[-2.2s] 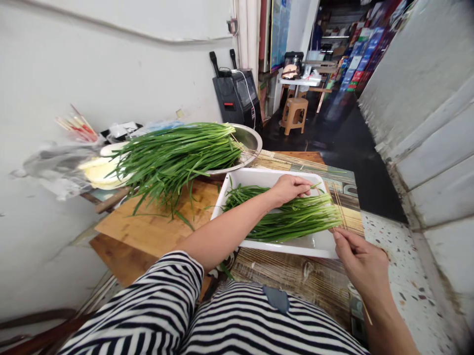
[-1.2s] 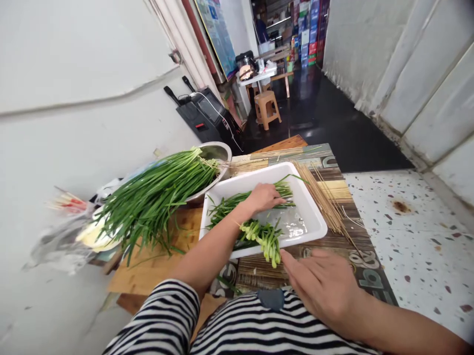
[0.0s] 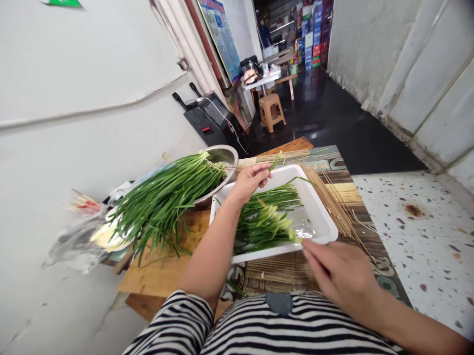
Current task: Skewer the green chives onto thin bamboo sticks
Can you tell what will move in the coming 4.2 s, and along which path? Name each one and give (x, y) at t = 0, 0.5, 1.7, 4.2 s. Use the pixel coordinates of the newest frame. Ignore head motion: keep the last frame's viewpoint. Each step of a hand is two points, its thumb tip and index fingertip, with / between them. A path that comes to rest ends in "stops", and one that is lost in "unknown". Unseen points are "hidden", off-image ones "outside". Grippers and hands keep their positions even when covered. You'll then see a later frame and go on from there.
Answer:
bamboo skewer full of green chives: (268, 225) (279, 213) (280, 213) (142, 155)
left hand: (272, 170)/(275, 167) (281, 181)/(285, 176) (281, 183)/(284, 177) (122, 190)/(129, 180)
right hand: (310, 252)/(299, 242) (319, 223)/(313, 219) (320, 222)/(316, 217) (175, 142)/(181, 136)

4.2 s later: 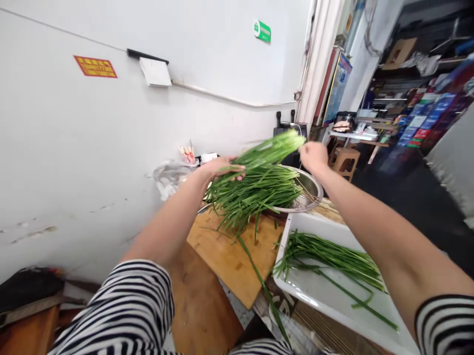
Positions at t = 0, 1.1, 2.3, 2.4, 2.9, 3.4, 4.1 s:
thin bamboo skewer with chives: hidden hidden hidden hidden (434, 306) outside (406, 307)
left hand: (248, 170)/(247, 163) (354, 310)/(369, 261) (347, 276)/(339, 250) (342, 278)/(335, 253) (347, 256)/(345, 252) (329, 266)/(343, 261) (365, 253)/(362, 256)
right hand: (292, 156)/(297, 154) (422, 297)/(428, 308) (409, 288)/(426, 300) (413, 284)/(422, 295) (423, 287)/(427, 296) outside (423, 336)/(403, 308)

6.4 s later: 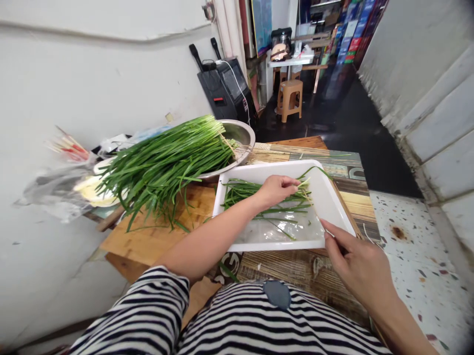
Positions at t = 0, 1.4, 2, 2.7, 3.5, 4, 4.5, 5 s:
thin bamboo skewer with chives: (317, 211) (319, 209) (320, 216) (322, 200) (322, 200) (323, 199) (326, 200) (325, 203)
left hand: (297, 189)/(300, 186) (302, 193)/(307, 188) (294, 198)/(298, 199) (300, 178)/(302, 175) (304, 181)/(307, 177) (307, 183)/(309, 178) (302, 188)/(306, 187) (302, 197)/(302, 200)
right hand: (329, 236)/(323, 222) (333, 235)/(325, 222) (331, 234)/(327, 233) (331, 212)/(329, 212) (332, 214)/(330, 213) stops

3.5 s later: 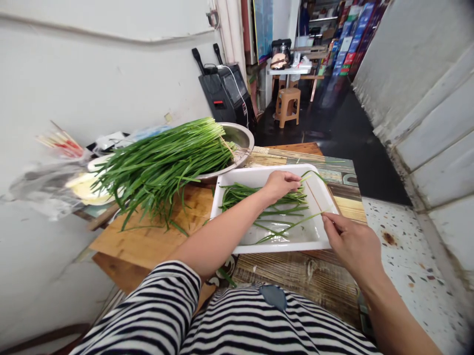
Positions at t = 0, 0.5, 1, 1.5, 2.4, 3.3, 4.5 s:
left hand: (300, 185)/(303, 181) (302, 186)/(304, 182) (298, 191)/(302, 191) (297, 201)/(297, 203) (304, 184)/(303, 183) (303, 185)/(302, 182) (318, 205)/(323, 202)

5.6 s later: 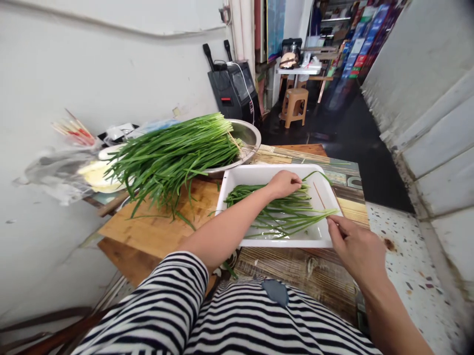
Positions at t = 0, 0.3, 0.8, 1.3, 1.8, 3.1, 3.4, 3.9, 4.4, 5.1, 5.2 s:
left hand: (300, 187)/(303, 186) (305, 181)/(310, 180) (306, 179)/(311, 183) (307, 180)/(312, 182) (311, 183)/(316, 184) (308, 182)/(309, 184) (310, 180)/(310, 182) (311, 181)/(311, 183) (311, 181)/(312, 182) (325, 202)/(327, 200) (325, 201)/(328, 201)

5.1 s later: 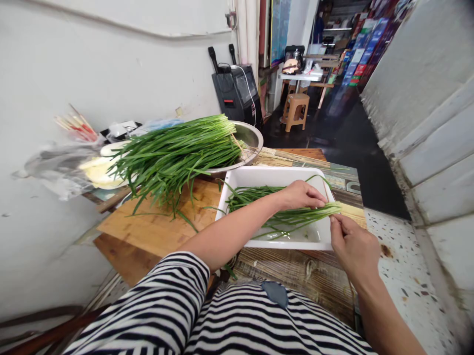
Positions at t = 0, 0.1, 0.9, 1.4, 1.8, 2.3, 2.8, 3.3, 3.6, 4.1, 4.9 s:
thin bamboo skewer with chives: (328, 207) (328, 207) (324, 211) (324, 211) (324, 211) (324, 211) (325, 211) (321, 218) (322, 221) (323, 211) (324, 211)
left hand: (324, 205)/(326, 203) (325, 204)/(327, 204) (296, 198)/(296, 196) (310, 186)/(312, 186) (310, 185)/(312, 187) (311, 187)/(313, 185) (314, 189)/(314, 186) (302, 193)/(306, 194) (300, 200)/(298, 201) (308, 188)/(310, 187) (311, 189)/(312, 185)
right hand: (334, 220)/(333, 217) (334, 219)/(333, 215) (332, 227)/(330, 223) (332, 226)/(331, 222) (332, 226)/(331, 222) (332, 226)/(331, 222) (333, 227)/(331, 225) (330, 233)/(330, 232) (332, 236)/(332, 236) (332, 227)/(331, 225) (332, 228)/(331, 226)

